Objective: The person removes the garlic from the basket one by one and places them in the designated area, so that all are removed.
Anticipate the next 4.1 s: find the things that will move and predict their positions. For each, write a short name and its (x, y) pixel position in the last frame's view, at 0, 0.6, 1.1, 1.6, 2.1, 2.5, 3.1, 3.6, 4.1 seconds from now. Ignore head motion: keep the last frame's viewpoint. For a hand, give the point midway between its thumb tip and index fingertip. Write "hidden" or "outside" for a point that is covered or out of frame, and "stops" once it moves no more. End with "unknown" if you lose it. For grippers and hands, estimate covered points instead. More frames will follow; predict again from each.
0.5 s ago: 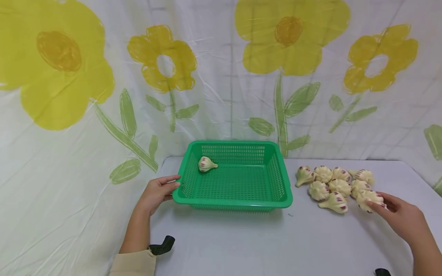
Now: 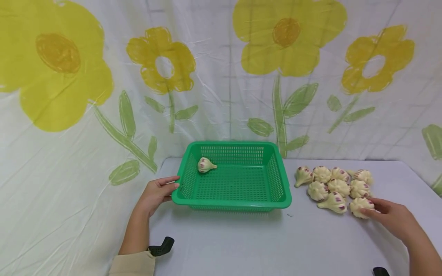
right hand: (364, 203) (362, 202) (361, 202) (362, 203) (363, 200) (364, 201) (338, 175) (278, 148) (227, 141)

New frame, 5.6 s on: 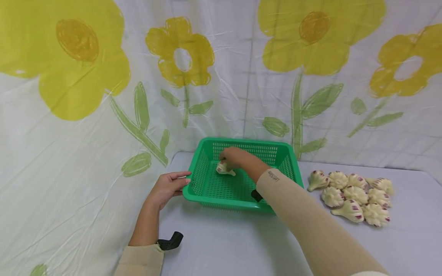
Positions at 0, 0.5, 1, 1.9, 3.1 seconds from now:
white garlic bulb with purple streaks: (223, 168) (224, 171) (224, 171) (225, 166) (317, 150)
right hand: (219, 164) (221, 169) (219, 168) (222, 167) (314, 151)

